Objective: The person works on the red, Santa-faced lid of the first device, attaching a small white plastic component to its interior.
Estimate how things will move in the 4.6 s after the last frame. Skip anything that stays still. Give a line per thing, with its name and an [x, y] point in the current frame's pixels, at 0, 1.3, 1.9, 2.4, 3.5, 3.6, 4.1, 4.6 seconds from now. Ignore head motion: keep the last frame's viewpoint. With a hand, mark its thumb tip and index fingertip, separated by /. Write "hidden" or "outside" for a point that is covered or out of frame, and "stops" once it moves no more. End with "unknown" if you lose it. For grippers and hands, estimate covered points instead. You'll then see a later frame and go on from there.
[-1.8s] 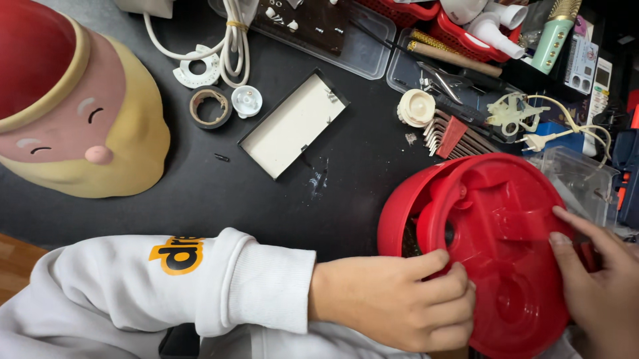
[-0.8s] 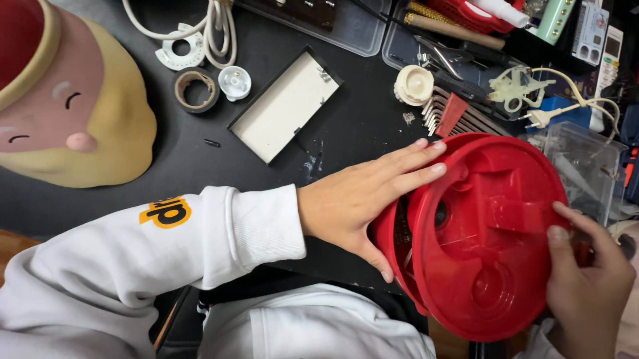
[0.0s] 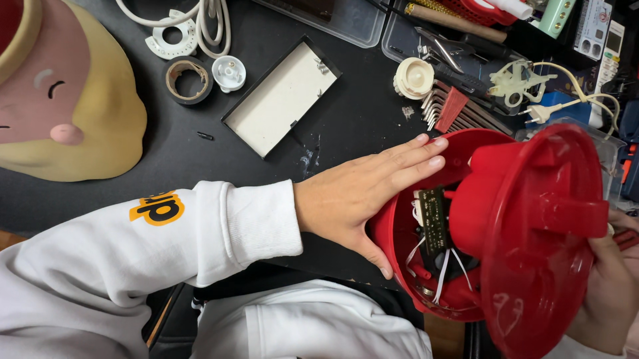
red round inner plate with circuit boards: [534, 234] [526, 224] [522, 220] [521, 219] [504, 223] [505, 225] [507, 227] [531, 255]
red bowl-shaped housing with black fan: [439, 227] [426, 229] [410, 233] [408, 232] [401, 233] [403, 233] [423, 239] outside
screwdriver with red and black handle: [625, 239] [608, 230] [620, 240] [617, 237] [593, 249] [595, 253] [614, 269] outside
left hand: [388, 284]/[439, 162] [391, 286]/[441, 168] [390, 286]/[439, 167] [390, 286]/[438, 166] [390, 284]/[449, 205] [390, 285]/[447, 208] [391, 282]/[430, 205] [411, 278]/[457, 187]
right hand: [585, 213]/[555, 196] [575, 210]/[575, 204] [589, 221]/[599, 215] [585, 218]/[595, 213] [565, 225]/[579, 199] [566, 225]/[581, 199] [577, 240]/[600, 210] [619, 282]/outside

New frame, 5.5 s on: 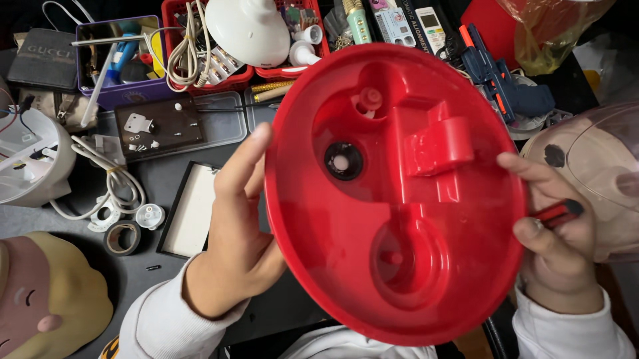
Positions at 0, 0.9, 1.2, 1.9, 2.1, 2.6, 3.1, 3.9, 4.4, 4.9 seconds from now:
red round inner plate with circuit boards: [396, 194] [411, 156] [391, 202] [470, 227] [487, 223] [467, 229] [430, 246] [394, 220] [376, 178] [375, 175]
screwdriver with red and black handle: [551, 214] [542, 217] [529, 232] hidden hidden hidden hidden [496, 273] [464, 261] [486, 242]
left hand: [306, 214]/[258, 132] [258, 239]/[269, 140] [306, 235]/[304, 205] [345, 326]/[348, 279] [394, 339]/[405, 295] [404, 329]/[418, 270] [398, 333]/[385, 187] [399, 307]/[375, 185] [384, 248]/[329, 138] [305, 235]/[298, 167]
right hand: [521, 224]/[507, 155] [487, 197]/[547, 144] [473, 214]/[512, 192] [488, 180]/[466, 178] [367, 249]/[341, 245] [433, 188]/[414, 195] [458, 188]/[447, 151] [428, 323]/[469, 222] [395, 262]/[423, 209] [449, 214]/[452, 213]

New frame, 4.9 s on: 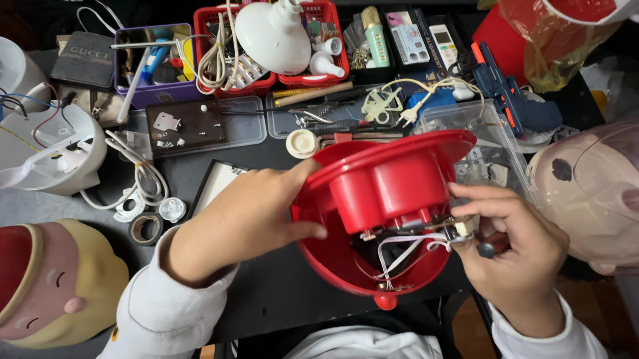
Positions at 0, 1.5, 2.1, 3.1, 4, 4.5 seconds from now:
red round inner plate with circuit boards: [387, 179] [347, 213] [428, 181] [439, 120] [376, 145] [360, 181]
red bowl-shaped housing with black fan: [364, 249] [364, 249] [364, 249] [316, 230] [275, 273] [253, 278]
screwdriver with red and black handle: [491, 245] [479, 300] [496, 264] [492, 215] [456, 193] [442, 233]
left hand: [318, 234]/[315, 169] [304, 214]/[311, 192] [319, 219]/[312, 133] [262, 169]/[295, 140] [296, 163]/[310, 160] [302, 161]/[312, 160]
right hand: [457, 219]/[460, 218] [430, 315]/[442, 266] [423, 269]/[501, 202] [456, 209]/[503, 157] [433, 192]/[434, 153] [410, 224]/[405, 199]

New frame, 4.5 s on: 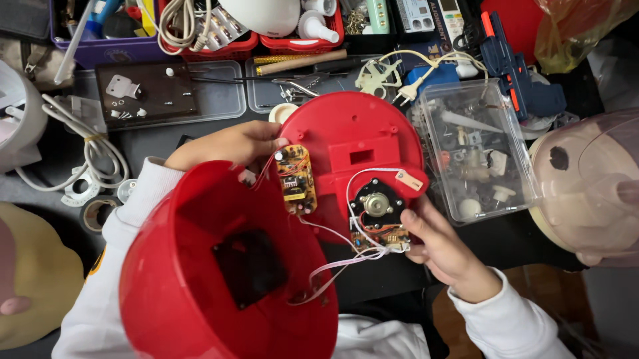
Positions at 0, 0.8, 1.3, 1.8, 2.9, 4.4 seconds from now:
red round inner plate with circuit boards: [351, 165] [355, 201] [353, 203] [365, 200] [372, 199] [361, 203]
red bowl-shaped housing with black fan: [230, 274] [229, 285] [235, 283] hidden [219, 212] [200, 135]
screwdriver with red and black handle: [440, 226] [413, 289] [408, 289] [400, 285] [403, 281] [411, 274]
left hand: [287, 141]/[299, 140] [282, 175]/[269, 192] [247, 151]/[257, 135] unknown
right hand: [403, 213]/[397, 184] [377, 301]/[364, 247] [389, 284]/[373, 253] [365, 280]/[367, 247] [367, 273]/[372, 245] [384, 254]/[366, 233]

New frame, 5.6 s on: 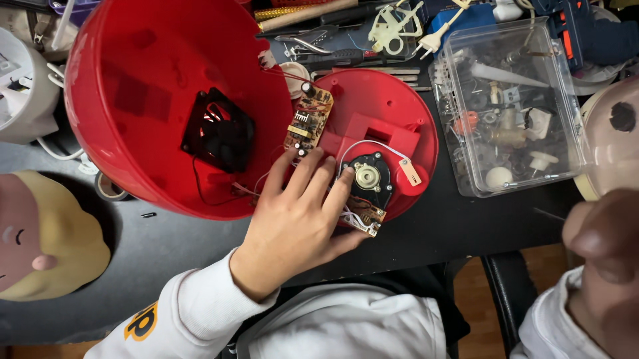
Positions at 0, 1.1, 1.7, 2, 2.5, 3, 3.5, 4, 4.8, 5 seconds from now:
red round inner plate with circuit boards: [367, 145] [375, 186] [368, 187] [371, 186] [372, 195] [372, 197] [371, 201] [365, 206] [356, 212] [356, 213]
screwdriver with red and black handle: [569, 221] [470, 239] [492, 223] [491, 222] [488, 240] [490, 243] [489, 251] [481, 263] [463, 283] [460, 284]
left hand: [373, 231]/[346, 173] [294, 206]/[295, 142] [245, 196]/[267, 110] [282, 185]/[277, 138] [275, 201]/[280, 173] [273, 197]/[280, 170] [269, 196]/[282, 172] [270, 200]/[281, 189] [271, 198]/[283, 206] [273, 200]/[284, 208]
right hand: [589, 316]/[582, 238] [433, 197]/[429, 196] [470, 172]/[445, 182] [469, 176]/[448, 182] [458, 203]/[439, 193] [460, 207]/[443, 197] [466, 231]/[440, 208] [455, 237]/[430, 222] [418, 259]/[405, 252] [416, 262]/[403, 254]

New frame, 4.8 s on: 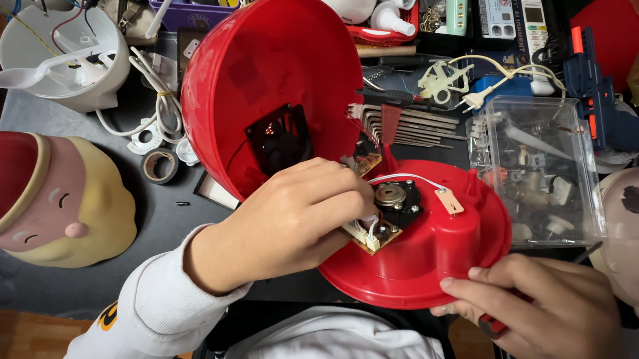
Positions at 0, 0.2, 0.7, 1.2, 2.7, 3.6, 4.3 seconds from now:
red round inner plate with circuit boards: [415, 233] [415, 234] [415, 233] [415, 233] [402, 193] [401, 187] [404, 183]
screwdriver with red and black handle: [504, 317] [502, 318] [496, 319] [495, 319] [568, 280] [493, 251] hidden
left hand: [345, 205]/[362, 214] [345, 207]/[361, 216] [352, 207]/[364, 218] [351, 205]/[364, 217] [388, 260]/[382, 262] [409, 268]/[394, 261] [411, 261]/[410, 250]
right hand: [459, 289]/[449, 279] [457, 291]/[447, 281] [469, 285]/[447, 283] [470, 284]/[443, 283] [551, 309]/[549, 276] [506, 270]/[493, 255] [481, 242]/[458, 221]

